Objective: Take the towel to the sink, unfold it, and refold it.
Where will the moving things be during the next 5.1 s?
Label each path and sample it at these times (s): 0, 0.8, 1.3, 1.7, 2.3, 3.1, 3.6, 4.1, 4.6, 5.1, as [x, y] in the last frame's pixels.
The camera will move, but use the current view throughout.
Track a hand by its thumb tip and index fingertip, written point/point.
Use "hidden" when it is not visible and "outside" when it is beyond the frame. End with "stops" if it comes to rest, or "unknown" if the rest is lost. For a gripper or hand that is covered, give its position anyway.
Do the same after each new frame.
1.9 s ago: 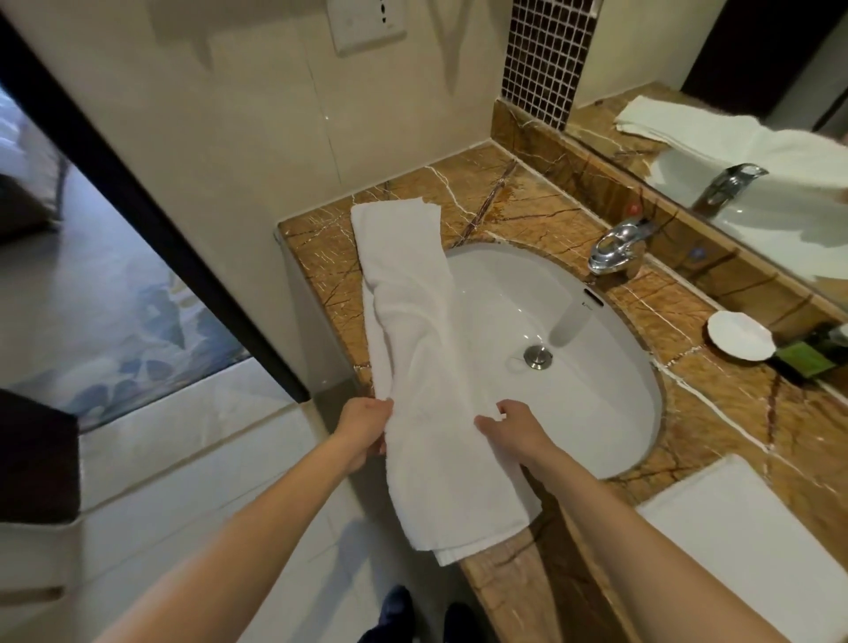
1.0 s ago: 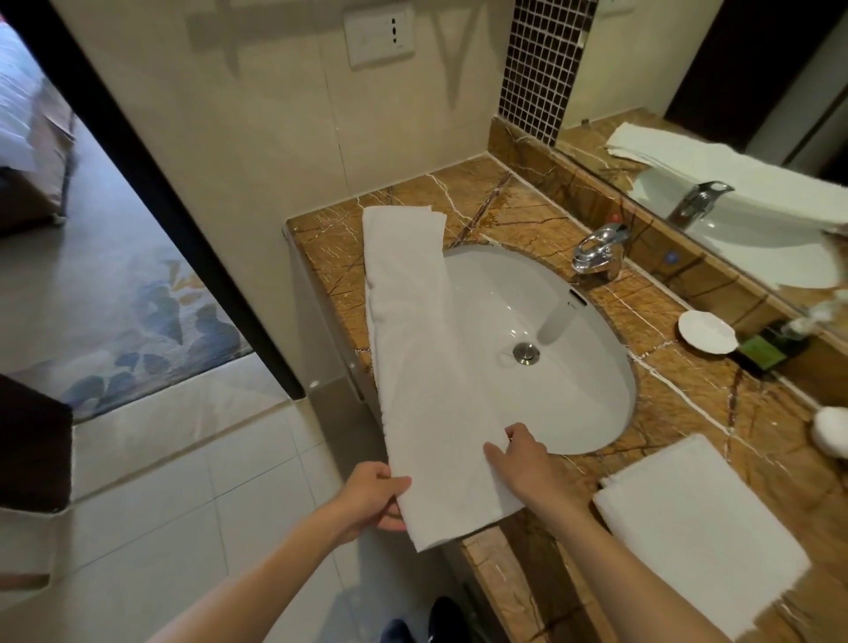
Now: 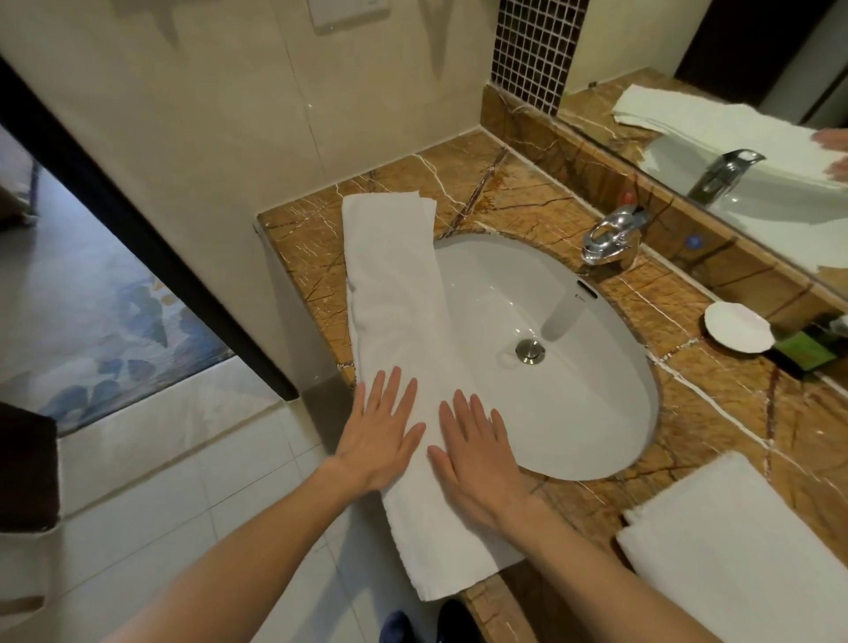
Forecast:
white towel: [408, 371] [409, 358] [405, 336] [408, 322] [401, 314] [402, 333] stops
white towel: [745, 554] [745, 554] [745, 554] [745, 554] [745, 554] [745, 554] [719, 583] [656, 522] [673, 546] [658, 553]
left hand: [422, 421]/[411, 375] [380, 262]/[374, 235] [385, 241]/[382, 216] [384, 201]/[371, 179] [373, 197]/[364, 172] [448, 225]/[459, 207] [670, 438]/[648, 450] [732, 515]/[698, 500] [740, 586]/[760, 606] [647, 622]/outside
right hand: [433, 441]/[445, 397] [394, 267]/[408, 247] [392, 236]/[399, 218] [423, 206]/[429, 213] [391, 203]/[398, 187] [449, 230]/[461, 201] [711, 474]/[727, 442] [776, 619]/[833, 620] outside outside

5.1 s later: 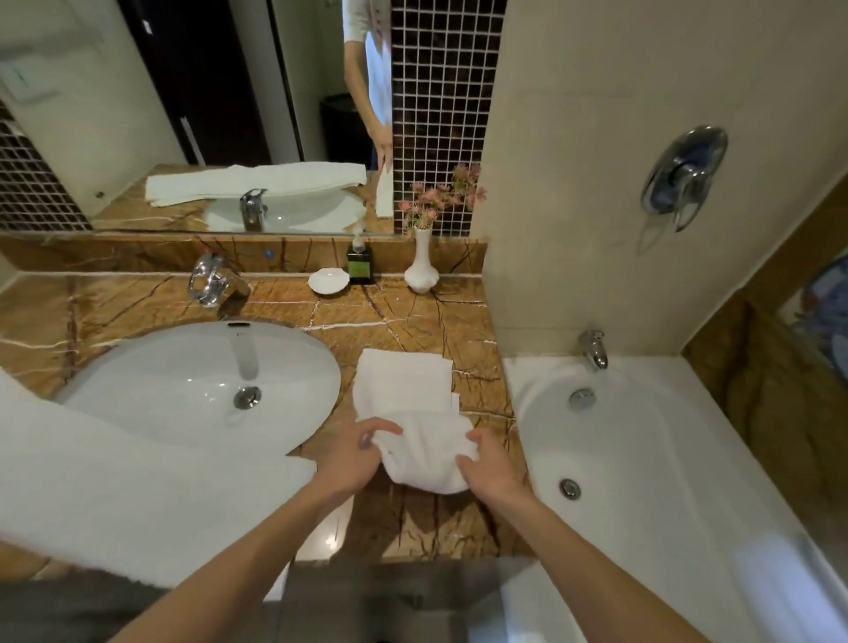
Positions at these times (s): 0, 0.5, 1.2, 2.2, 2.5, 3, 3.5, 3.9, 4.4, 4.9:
white towel: [413, 424] [409, 470] [407, 473] [401, 484] [402, 482] [396, 471] [395, 463] [400, 469] [400, 449] [393, 371]
left hand: [378, 443]/[403, 437] [366, 469]/[366, 461] [385, 425]/[384, 420] [368, 395]/[344, 373] [367, 383]/[363, 382] [345, 364]/[359, 364] [355, 349]/[341, 344] [369, 376]/[376, 389] [355, 331]/[367, 331] [334, 189]/[346, 180]
right hand: [459, 454]/[468, 433] [452, 515]/[458, 485] [449, 472]/[454, 451] [424, 398]/[425, 391] [419, 383]/[420, 386] [418, 378]/[420, 392] [434, 352]/[426, 357] [438, 357]/[436, 377] [458, 323]/[455, 319] [476, 215]/[476, 209]

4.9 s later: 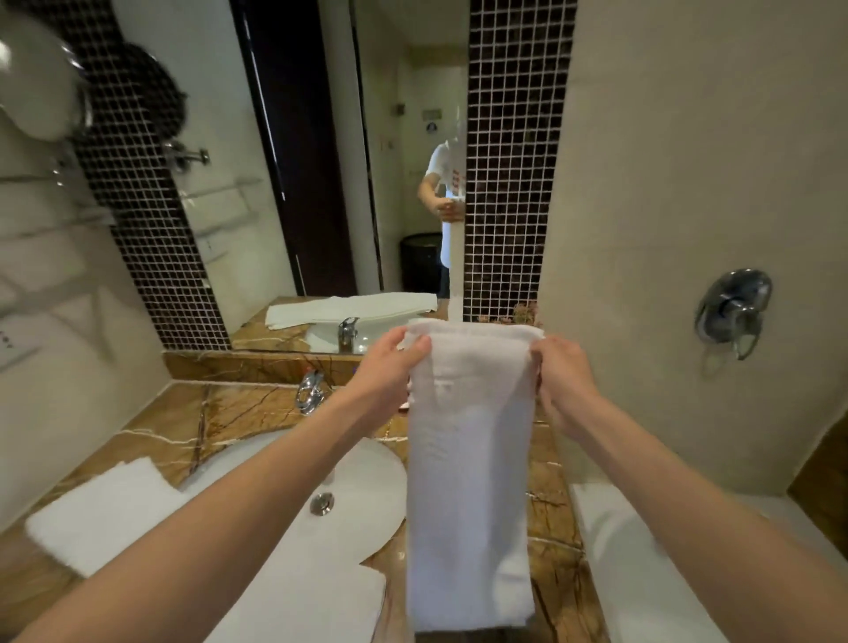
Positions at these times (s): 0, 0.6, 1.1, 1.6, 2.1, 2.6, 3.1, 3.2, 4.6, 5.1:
white towel: [469, 477] [427, 290] [349, 199] [277, 238] [222, 416] [164, 490] [119, 507] [116, 507] [143, 530] [154, 557]
left hand: [429, 337]/[437, 331] [333, 10]/[354, 10] outside outside outside outside outside outside [100, 504]/[78, 490] [102, 505]/[78, 490]
right hand: [532, 354]/[532, 352] [504, 41]/[497, 23] outside outside [179, 169]/[173, 159] [123, 300]/[118, 292] [94, 358]/[95, 354] [92, 370]/[93, 366] [95, 493]/[84, 480] [106, 492]/[97, 480]

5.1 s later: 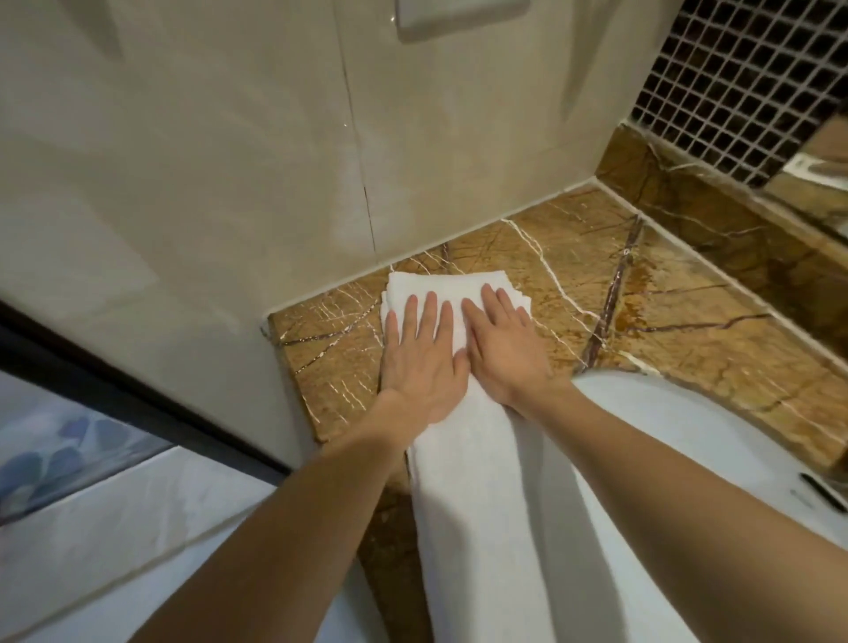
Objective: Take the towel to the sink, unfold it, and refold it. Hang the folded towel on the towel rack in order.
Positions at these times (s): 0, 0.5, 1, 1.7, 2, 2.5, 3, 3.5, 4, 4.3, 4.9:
white towel: [477, 477] [506, 595] outside outside outside outside outside hidden hidden hidden hidden
left hand: [459, 345]/[446, 298] [502, 480]/[482, 412] outside/[515, 590] outside outside/[482, 615] [493, 585]/[478, 562] [631, 613]/[629, 534] unknown
right hand: [471, 329]/[467, 295] [532, 503]/[543, 447] [600, 634]/[604, 581] outside outside/[636, 625] [598, 616]/[595, 610] [720, 559]/[643, 596] unknown

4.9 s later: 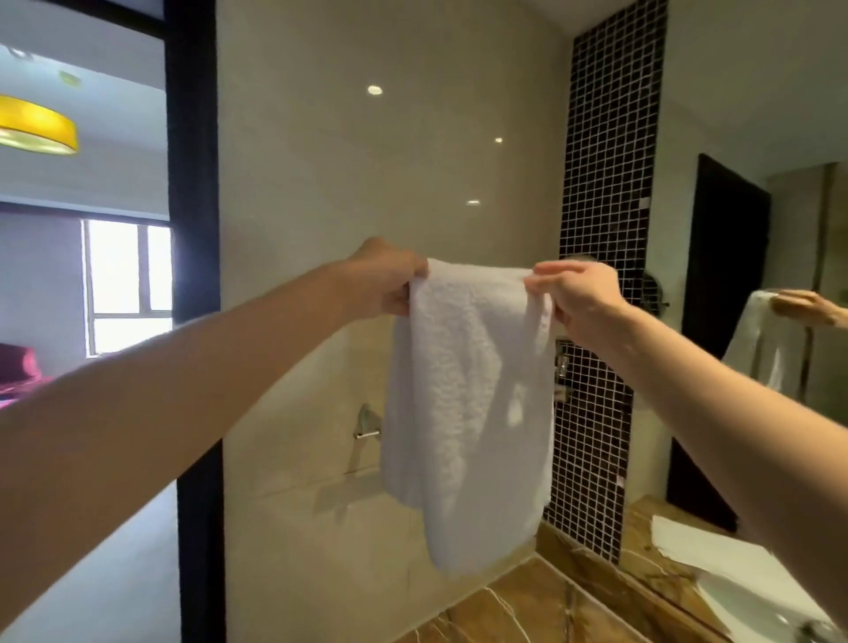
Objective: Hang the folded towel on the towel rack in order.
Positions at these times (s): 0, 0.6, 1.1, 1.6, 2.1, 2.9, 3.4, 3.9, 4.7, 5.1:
white towel: [474, 411] [462, 342] [430, 342] [450, 406] [437, 445] [421, 478] [429, 483] [427, 473] [425, 483] [425, 484]
left hand: [423, 276]/[426, 274] [430, 255]/[415, 221] [413, 274]/[415, 258] [416, 344]/[414, 331] [412, 396]/[413, 387] [421, 421]/[412, 413] [421, 420]/[415, 418] [419, 496]/[421, 495] [410, 572]/[406, 575] [403, 585]/[403, 588]
right hand: [524, 286]/[528, 271] [495, 241]/[498, 218] [470, 259]/[472, 240] [474, 319]/[468, 307] [470, 376]/[466, 368] [449, 399]/[443, 396] [436, 409]/[433, 405] [429, 421]/[423, 414] [427, 416]/[422, 411] [426, 414]/[421, 412]

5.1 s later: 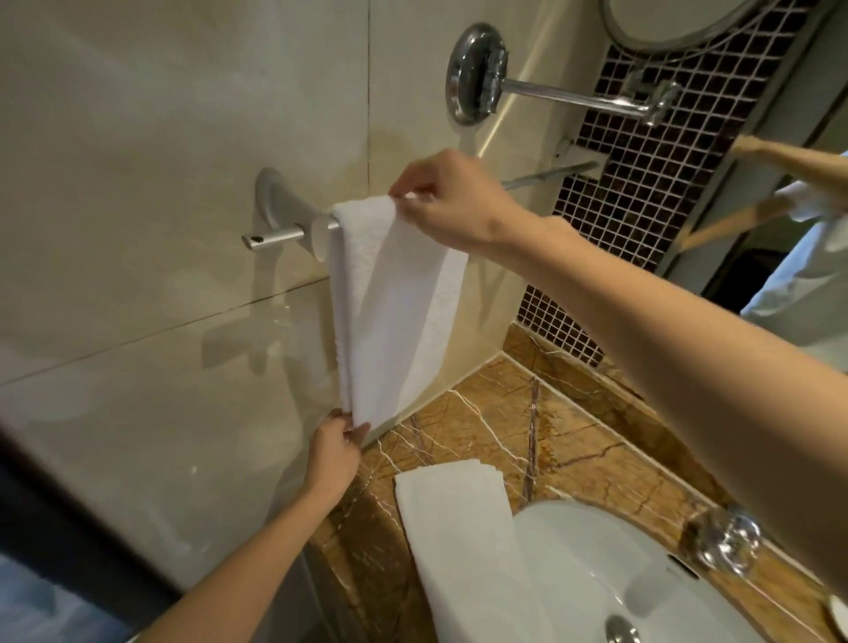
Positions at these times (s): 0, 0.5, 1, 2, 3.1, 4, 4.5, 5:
white towel: [395, 312] [389, 305] [390, 303] [381, 296] [379, 288] [394, 299] [394, 308] [395, 309]
left hand: [364, 425]/[364, 426] [359, 440]/[355, 434] [367, 431]/[372, 442] [446, 369]/[432, 372] [434, 364]/[433, 361] [460, 390]/[454, 384] [454, 415]/[443, 409] [451, 423]/[448, 424]
right hand: [401, 194]/[388, 192] [403, 189]/[407, 205] [406, 192]/[439, 218] [409, 194]/[430, 199] [403, 195]/[434, 208] [403, 190]/[431, 196] [397, 193]/[428, 211] [386, 164]/[435, 202]

